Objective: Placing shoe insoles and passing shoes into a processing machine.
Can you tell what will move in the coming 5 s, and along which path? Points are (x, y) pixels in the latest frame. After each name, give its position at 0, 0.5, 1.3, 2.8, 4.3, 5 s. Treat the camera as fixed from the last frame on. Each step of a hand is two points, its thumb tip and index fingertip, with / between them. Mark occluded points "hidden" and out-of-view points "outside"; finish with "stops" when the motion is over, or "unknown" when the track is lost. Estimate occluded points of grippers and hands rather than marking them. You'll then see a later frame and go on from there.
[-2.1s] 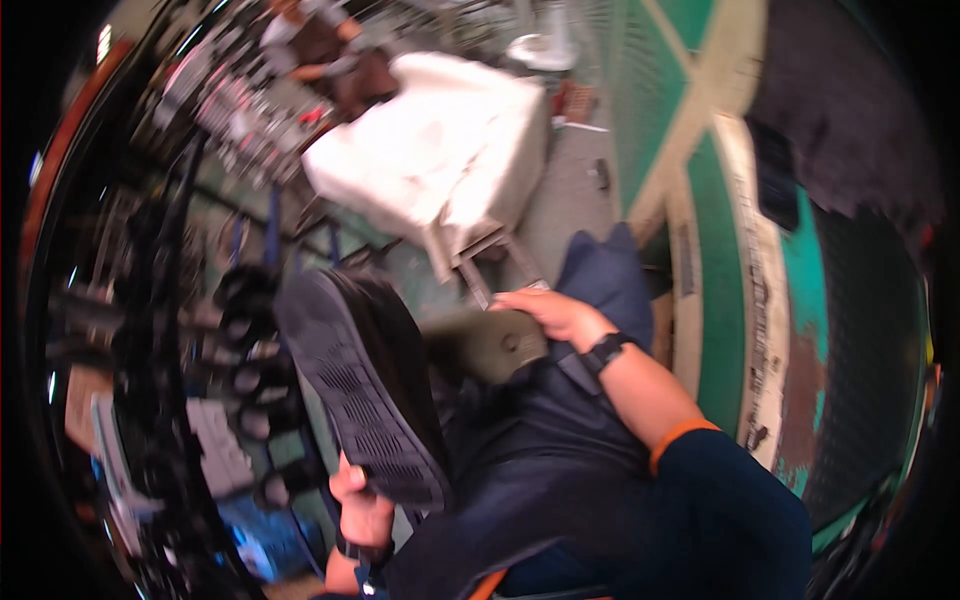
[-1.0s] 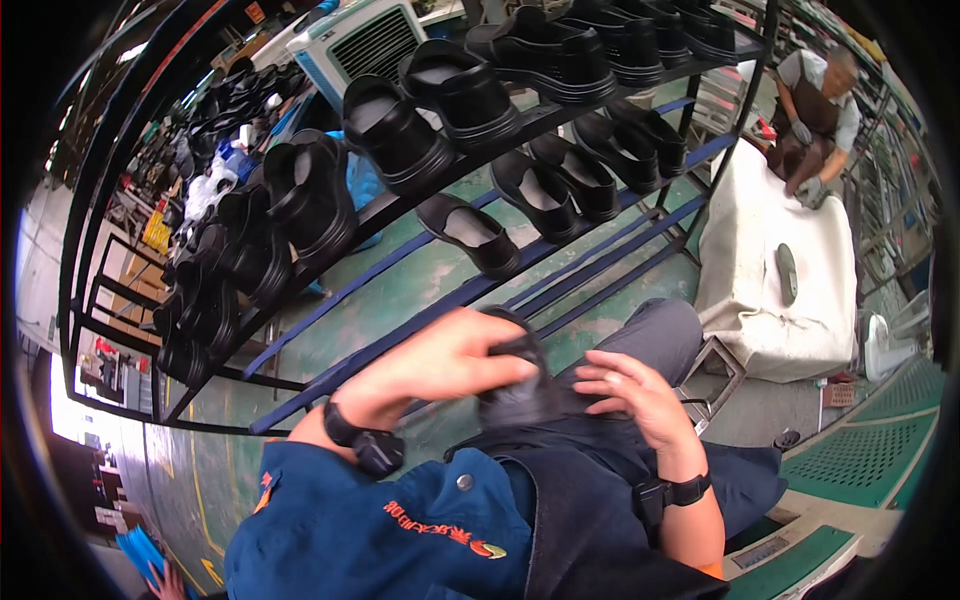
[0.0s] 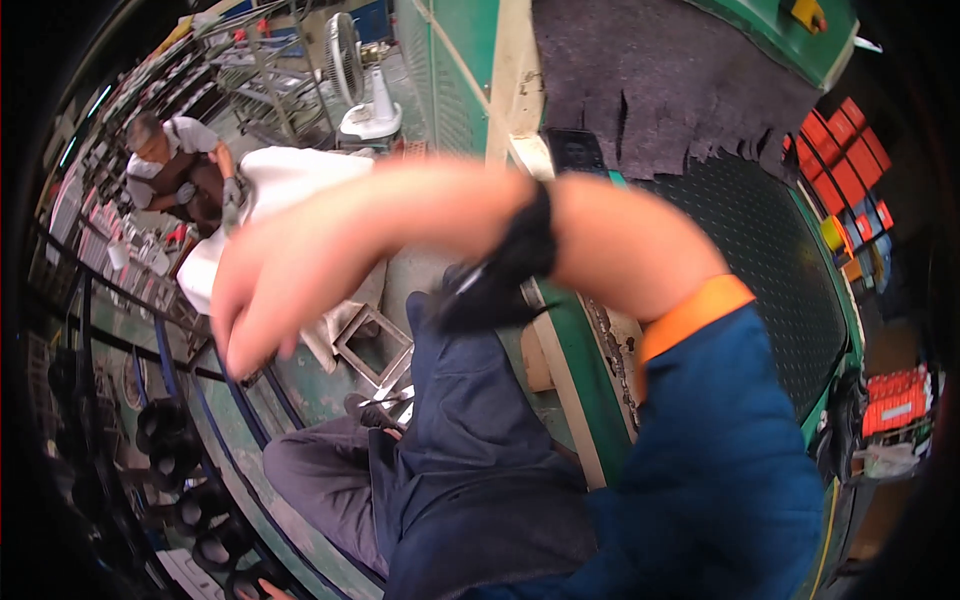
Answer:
black leather shoe: hidden hidden hidden (400, 416) (372, 471) (369, 477)
left hand: (256, 576)/(238, 591) (293, 468)/(270, 447) (300, 462)/(277, 440) (345, 437)/(405, 420) (305, 403)/(331, 389) (305, 417)/(331, 407)
right hand: (243, 371)/(253, 362) (728, 112)/(719, 116) (622, 108)/(637, 92) (420, 296)/(400, 310) (334, 407)/(337, 416) (323, 421)/(320, 427)

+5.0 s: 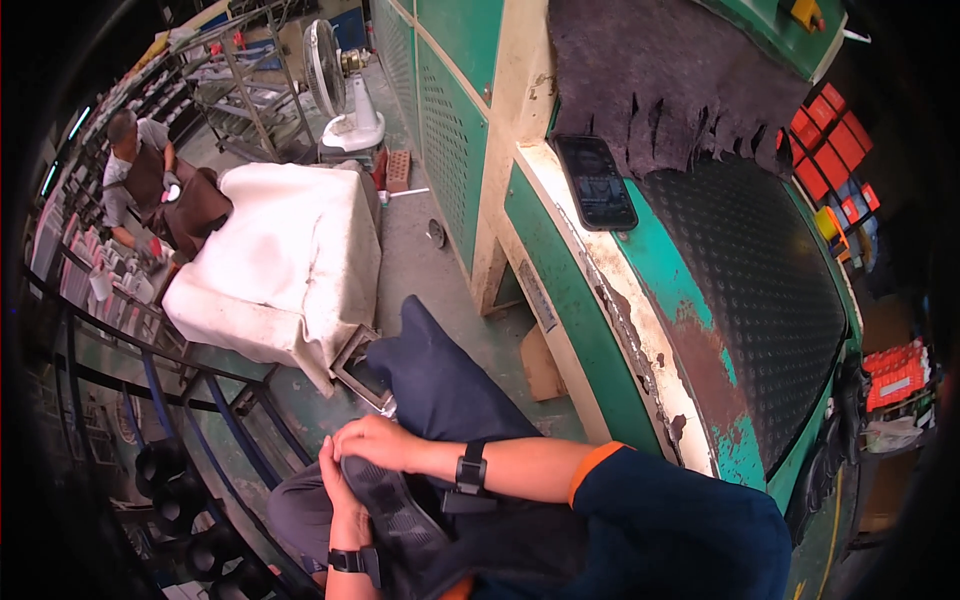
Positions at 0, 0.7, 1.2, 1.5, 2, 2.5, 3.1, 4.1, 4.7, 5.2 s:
black leather shoe: (393, 502) (387, 515) (362, 499) (258, 512) (290, 573) (327, 587) hidden hidden hidden hidden
olive green shoe last: hidden hidden (375, 419) (329, 431) (298, 365) (263, 274) (263, 274) hidden hidden hidden
left hand: (319, 444)/(346, 432) (362, 540)/(388, 524) (348, 555)/(361, 516) (271, 582)/(257, 505) outside/(297, 583) (371, 586)/(354, 575) outside (329, 481)/(313, 464) (326, 492)/(311, 476) (324, 489)/(311, 474)
right hand: (342, 449)/(337, 455) (323, 411)/(319, 442) (368, 376)/(361, 393) (373, 419)/(357, 437) (307, 384)/(299, 394) (314, 558)/(307, 559) (286, 599)/(295, 599) (751, 116)/(743, 118) (686, 130)/(703, 117) (679, 133)/(701, 121)

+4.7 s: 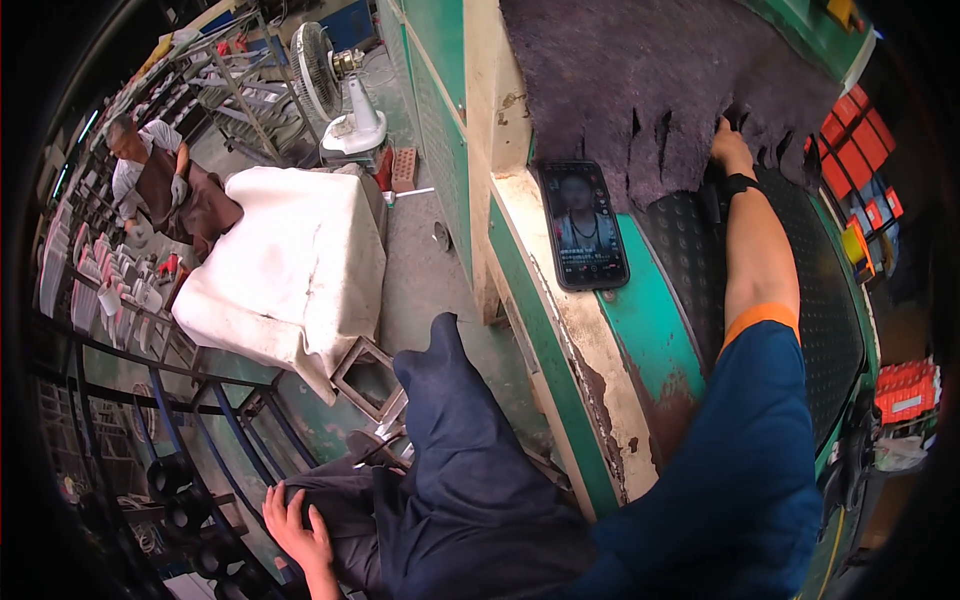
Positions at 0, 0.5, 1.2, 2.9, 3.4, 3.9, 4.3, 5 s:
black leather shoe: hidden hidden (739, 277) (389, 508) (373, 520) (382, 540) (379, 543) (369, 541)
left hand: (313, 512)/(300, 497) (312, 510)/(300, 495) (328, 485)/(333, 473) (332, 458)/(356, 440) (317, 449)/(346, 444) (320, 478)/(338, 468) (310, 482)/(333, 466) (339, 553)/(382, 529)
right hand: (705, 134)/(725, 118) (698, 137)/(723, 121) (735, 249)/(744, 230) (356, 437)/(351, 444) (330, 468)/(330, 471) (328, 494)/(335, 494) (324, 493)/(328, 497) (306, 453)/(312, 479)

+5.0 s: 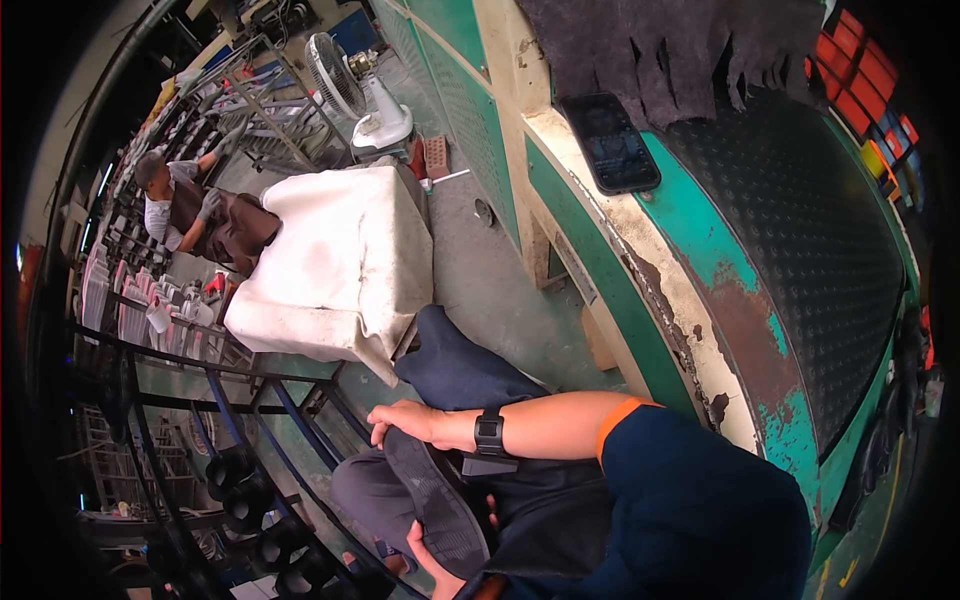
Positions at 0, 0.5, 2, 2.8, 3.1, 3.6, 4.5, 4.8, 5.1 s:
black leather shoe: (438, 502) (419, 504) outside hidden hidden hidden hidden hidden hidden
olive green shoe last: hidden (427, 420) (323, 274) (323, 274) (323, 274) (323, 274) hidden hidden hidden
left hand: (407, 518)/(451, 487) (389, 551)/(413, 508) outside (357, 484)/(349, 468) (356, 489)/(351, 478) (354, 484)/(351, 476) (338, 475)/(339, 463) (344, 466)/(347, 454) (354, 462)/(351, 452)
right hand: (370, 417)/(376, 445) (393, 404)/(393, 410) (368, 560)/(375, 562) (719, 107)/(677, 121) (671, 124)/(636, 118) (687, 89)/(656, 84) (673, 98)/(636, 118) (675, 94)/(642, 112) (736, 78)/(721, 80)

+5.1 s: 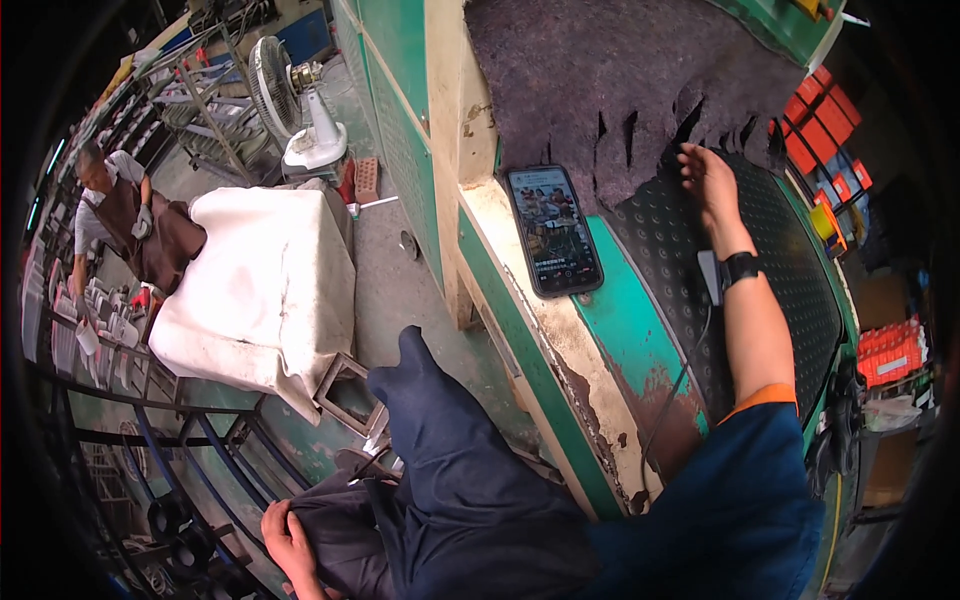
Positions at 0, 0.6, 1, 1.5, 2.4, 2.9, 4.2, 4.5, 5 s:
black leather shoe: hidden hidden hidden hidden hidden (679, 232) (639, 479) (396, 514) (386, 519)
left hand: (289, 517)/(285, 507) (288, 511)/(278, 500) (284, 507)/(282, 498) (287, 511)/(285, 502) (286, 515)/(284, 505) (285, 510)/(283, 501) outside/(393, 484) (357, 519)/(380, 490) (354, 527)/(362, 500)
right hand: (700, 147)/(683, 146) (613, 115)/(609, 103) (657, 119)/(660, 112) (623, 132)/(630, 113) (671, 209)/(669, 165) (657, 175)/(656, 143) (767, 417)/(684, 344) (377, 414)/(370, 433) (352, 436)/(349, 451)

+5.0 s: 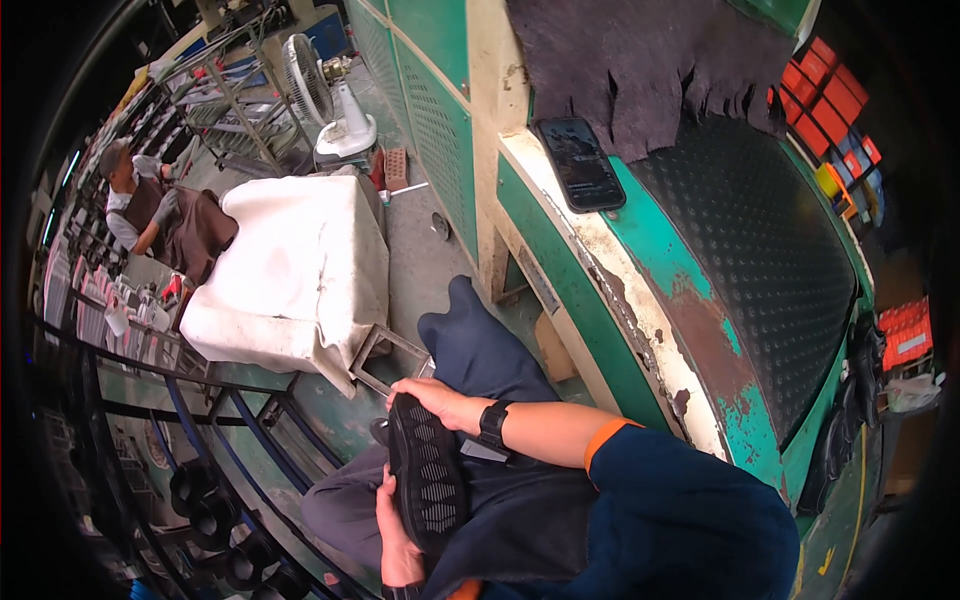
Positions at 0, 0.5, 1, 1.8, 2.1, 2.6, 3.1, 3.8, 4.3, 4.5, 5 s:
black leather shoe: (426, 471) (431, 473) (427, 476) (418, 487) (415, 491) (412, 483) (397, 498) (360, 534) (325, 574) outside outside
olive green shoe last: hidden hidden hidden hidden hidden hidden hidden (396, 450) (255, 350) (253, 324) (253, 324)
left hand: (393, 478)/(401, 453) (378, 435)/(394, 428) (370, 432)/(388, 420) (355, 427)/(384, 420) (354, 446)/(376, 431) (358, 467)/(377, 450) (381, 516)/(408, 495) (357, 599)/(348, 569) outside/(341, 576) outside outside
right hand: (394, 386)/(390, 402) (397, 389)/(396, 404) (394, 401)/(390, 418) (372, 435)/(369, 446) (368, 449)/(368, 457) (358, 414)/(352, 432) (363, 402)/(349, 420) (367, 409)/(370, 432) (298, 351)/(280, 354) (295, 425)/(301, 454) (386, 548)/(369, 541)

